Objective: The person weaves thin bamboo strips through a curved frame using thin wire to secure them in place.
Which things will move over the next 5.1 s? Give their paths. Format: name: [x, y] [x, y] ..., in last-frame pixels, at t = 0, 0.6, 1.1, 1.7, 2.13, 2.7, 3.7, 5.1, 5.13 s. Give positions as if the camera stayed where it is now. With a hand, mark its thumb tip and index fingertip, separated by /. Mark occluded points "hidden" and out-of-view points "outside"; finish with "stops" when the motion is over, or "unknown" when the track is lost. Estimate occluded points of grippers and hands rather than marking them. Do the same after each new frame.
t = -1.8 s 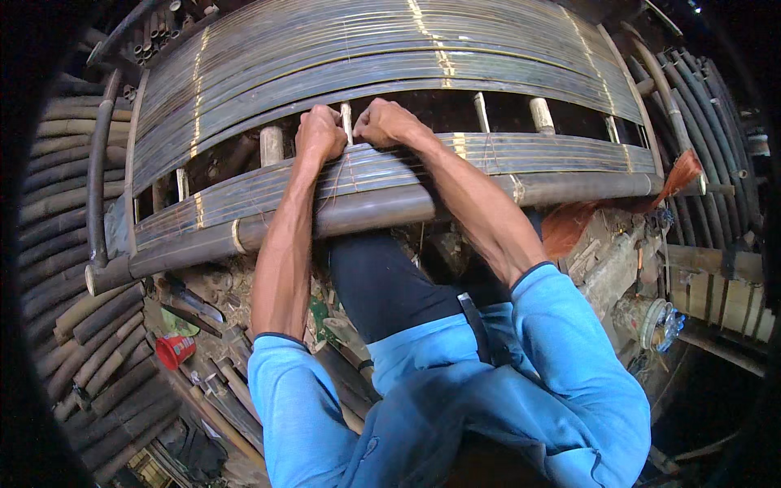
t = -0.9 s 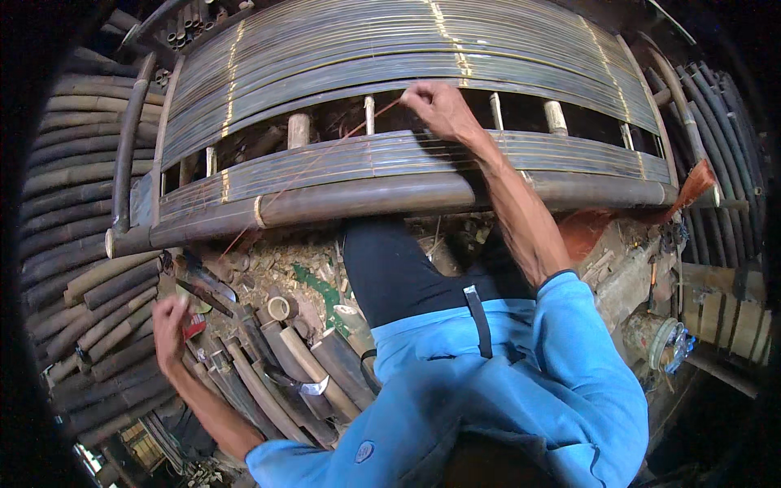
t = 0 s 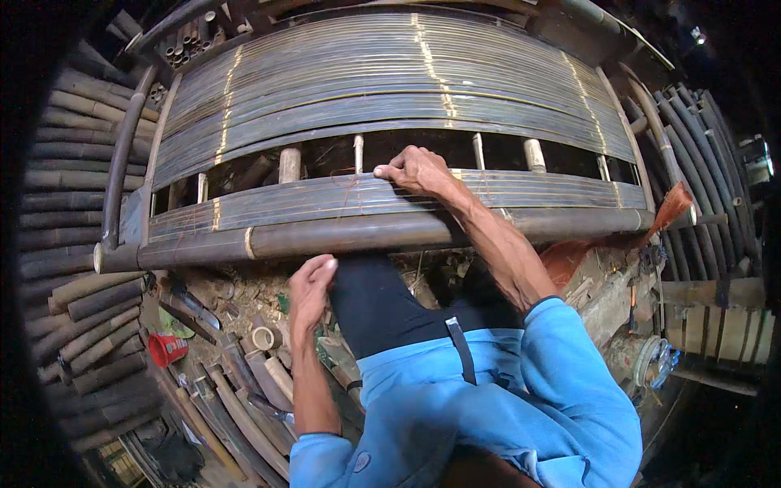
thin copper wire: [347, 207] [318, 232] [351, 197] stops
thin copper wire: [195, 220] [195, 220] [190, 235] [171, 240] [216, 228] [207, 210] [209, 252] [172, 250] [171, 251]
left hand: [329, 262]/[331, 263] [234, 295]/[247, 318] [197, 270]/[176, 271] [93, 295]/[93, 280] [200, 202]/[199, 196] [180, 194]/[178, 187] [191, 463]/[191, 473] [128, 300]/[137, 313] [128, 305]/[137, 317]
right hand: [376, 171]/[389, 176] [379, 171]/[392, 176] [385, 170]/[399, 173] [246, 169]/[247, 157] [218, 195]/[225, 188] [223, 191]/[228, 193] [226, 190]/[241, 194] [312, 137]/[302, 129] [313, 136]/[303, 129]

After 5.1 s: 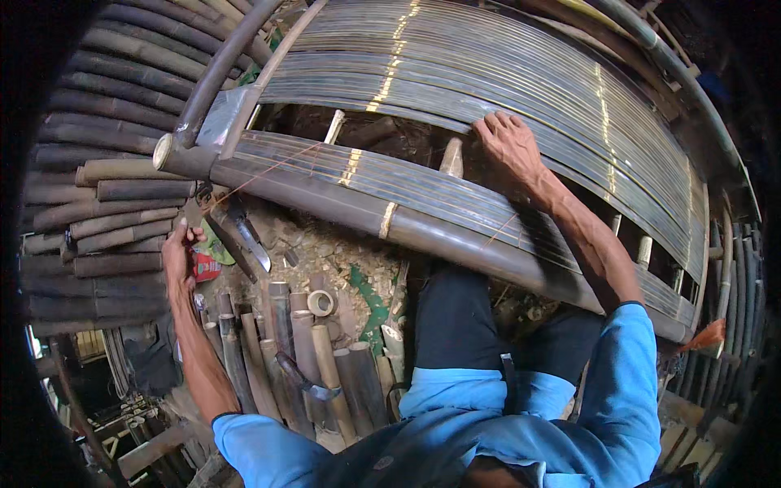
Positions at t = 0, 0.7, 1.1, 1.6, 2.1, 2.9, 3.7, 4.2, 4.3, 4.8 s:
thin dark bamboo strip: [574, 181] [562, 185] [567, 201] [563, 193] [572, 215] [579, 220] [573, 215] [571, 217] [568, 214] [564, 209]
thin copper wire: [256, 176] [263, 191] [262, 186] hidden hidden [285, 170] [270, 179] [319, 166] [315, 165] [324, 159]
left hand: [184, 217]/[190, 235] [184, 234]/[195, 248] [183, 224]/[189, 242] [392, 172]/[391, 146] [439, 157]/[429, 145] [250, 185]/[219, 196] [144, 181]/[149, 164] [327, 122]/[324, 112] [320, 122]/[312, 108] [310, 151]/[305, 113]
right hand: [486, 140]/[480, 127] [470, 148]/[468, 134] [477, 178]/[475, 160] [616, 221]/[627, 217] [615, 250]/[629, 256] [518, 174]/[519, 165] [362, 132]/[365, 131] [354, 138]/[356, 134] [350, 134]/[352, 134] [348, 131]/[349, 135]

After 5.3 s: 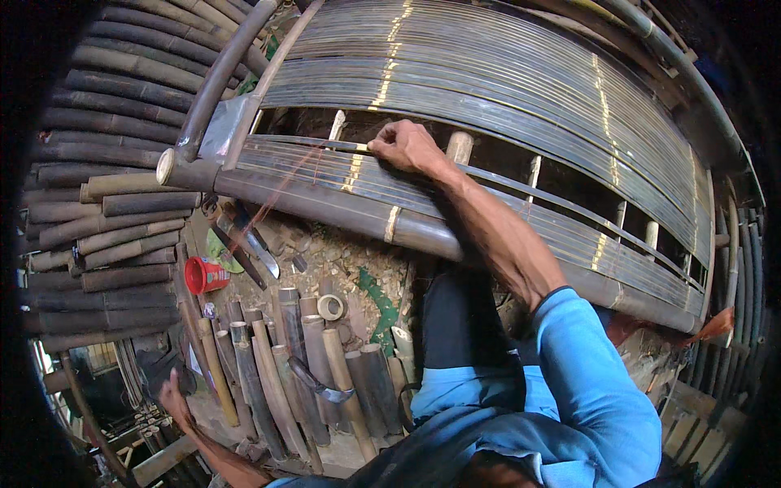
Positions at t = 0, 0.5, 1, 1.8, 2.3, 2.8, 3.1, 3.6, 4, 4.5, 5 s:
thin dark bamboo strip: [574, 209] [579, 214] [576, 213] [567, 206] [556, 201] [553, 205] [582, 215] [582, 215] [572, 211] stops
thin copper wire: [523, 219] [523, 219] [523, 219] [523, 219] [428, 196] [485, 201] [525, 195] [498, 200] [425, 201] [502, 212] [497, 242]
thin copper wire: [275, 199] [309, 173] [322, 163] stops
left hand: [176, 370]/[179, 385] [226, 323]/[212, 323] [238, 208]/[249, 223] [455, 280]/[431, 261] [245, 168]/[264, 153] [513, 171]/[509, 160] [540, 185]/[542, 141] [267, 274]/[260, 289] [247, 273]/[236, 276] [462, 226]/[454, 232] [378, 246]/[385, 287]
right hand: [375, 142]/[382, 145] [373, 151]/[391, 164] [377, 151]/[392, 159] [570, 183]/[573, 187] [552, 187]/[548, 178] [524, 185]/[519, 179] [560, 189]/[549, 186] [584, 176]/[577, 172] [564, 203]/[561, 211] [563, 208]/[562, 214] [526, 219]/[533, 194]

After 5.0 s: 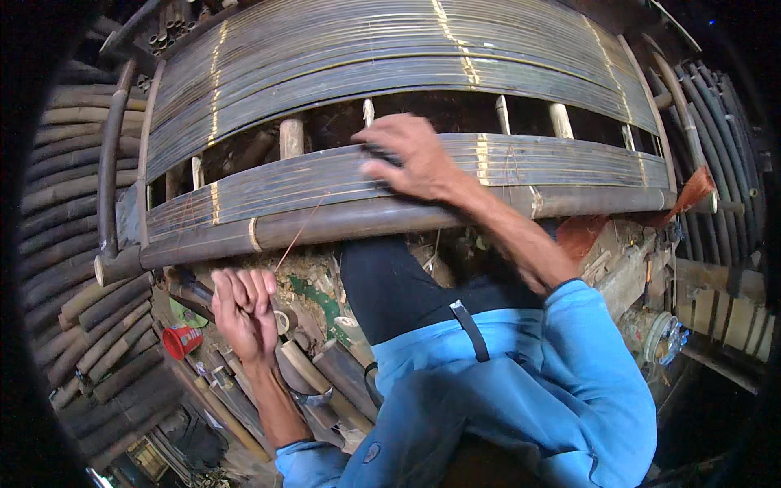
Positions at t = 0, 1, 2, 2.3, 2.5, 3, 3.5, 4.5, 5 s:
thin copper wire: [310, 217] [367, 167] stops
thin copper wire: [511, 165] [515, 175] [483, 181] [460, 114] [490, 108] [503, 102] [616, 209] [536, 208] [504, 157]
left hand: [211, 273]/[237, 302] [442, 272]/[418, 238] [428, 179]/[422, 190] [337, 135]/[327, 142] [445, 128]/[437, 125] [482, 124]/[472, 125] [485, 127]/[464, 131] [487, 134]/[467, 140] [491, 137]/[470, 143]
right hand: [369, 171]/[370, 141] [524, 176]/[501, 148] [536, 215]/[530, 201] [540, 131]/[536, 119] [515, 129]/[504, 118] [529, 125]/[524, 129] [725, 333]/[723, 325] [633, 320]/[645, 312] [522, 180]/[529, 185]

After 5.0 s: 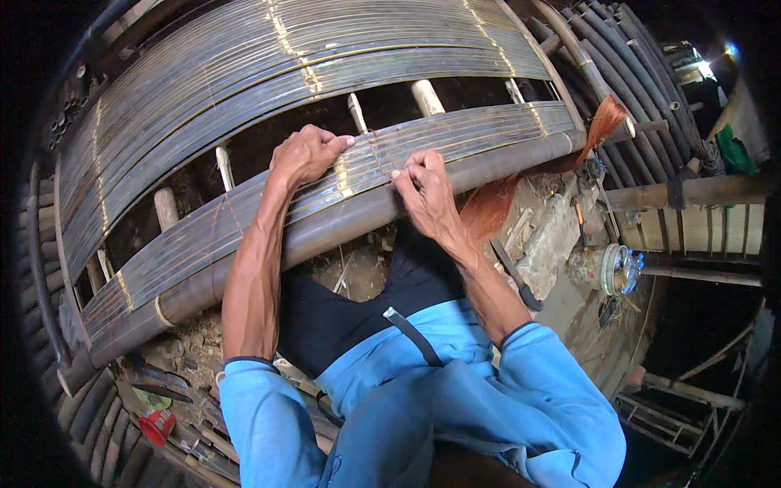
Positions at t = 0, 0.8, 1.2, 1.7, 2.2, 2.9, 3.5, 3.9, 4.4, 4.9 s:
thin copper wire: [378, 156] [358, 289] [415, 283] [415, 283] hidden hidden hidden hidden hidden hidden
thin copper wire: hidden hidden hidden [532, 127] [543, 126] [495, 108] [527, 100] [582, 167] [552, 173] [542, 120]
left hand: [353, 141]/[337, 154] [344, 139]/[326, 155] [333, 139]/[313, 157] [346, 134]/[331, 137] [544, 157]/[536, 132] [478, 100]/[467, 101] [498, 106]/[485, 104] [491, 106]/[471, 110] [489, 106]/[467, 113] [494, 108]/[471, 117]
right hand: [393, 176]/[404, 178] [376, 242]/[384, 243] [528, 96]/[530, 98] [538, 128]/[540, 130] [547, 120]/[541, 119] [513, 99]/[510, 108] [535, 100]/[530, 101] [678, 268]/[673, 256] [600, 239]/[608, 236] [553, 111]/[541, 120]

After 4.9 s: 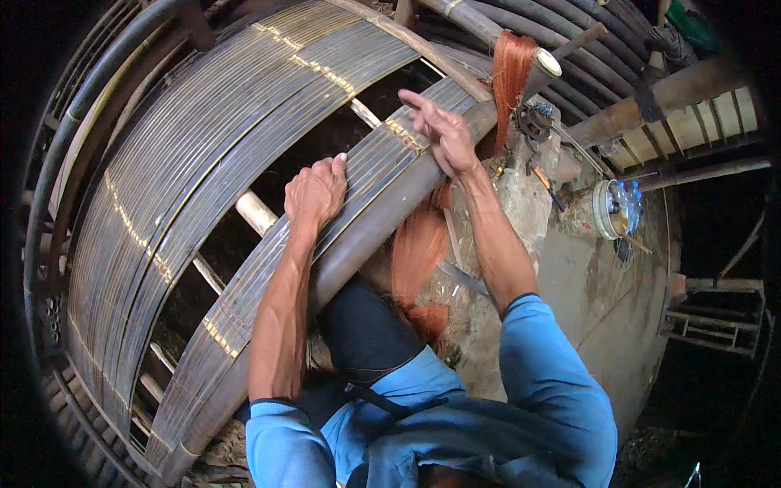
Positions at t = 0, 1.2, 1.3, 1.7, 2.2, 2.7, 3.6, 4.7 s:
thin dark bamboo strip: [168, 290] [187, 326] [188, 328] [184, 326] [184, 326] [182, 319] [189, 334] [187, 328]
thin copper wire: [409, 132] [402, 142] [402, 142] [348, 153] [345, 129] [377, 135] [493, 145] [396, 131]
left hand: [341, 157]/[331, 175] [304, 183]/[300, 173] [310, 180]/[304, 171] [345, 155]/[358, 128] [296, 166]/[294, 168] [372, 119]/[365, 131] [328, 156]/[320, 173] [334, 153]/[329, 167]
right hand: [417, 112]/[409, 130] [392, 142]/[395, 153] [392, 141]/[395, 153] [334, 146]/[333, 140] [384, 83]/[391, 92] [372, 114]/[384, 120] [689, 256]/[674, 228] [420, 87]/[391, 101]

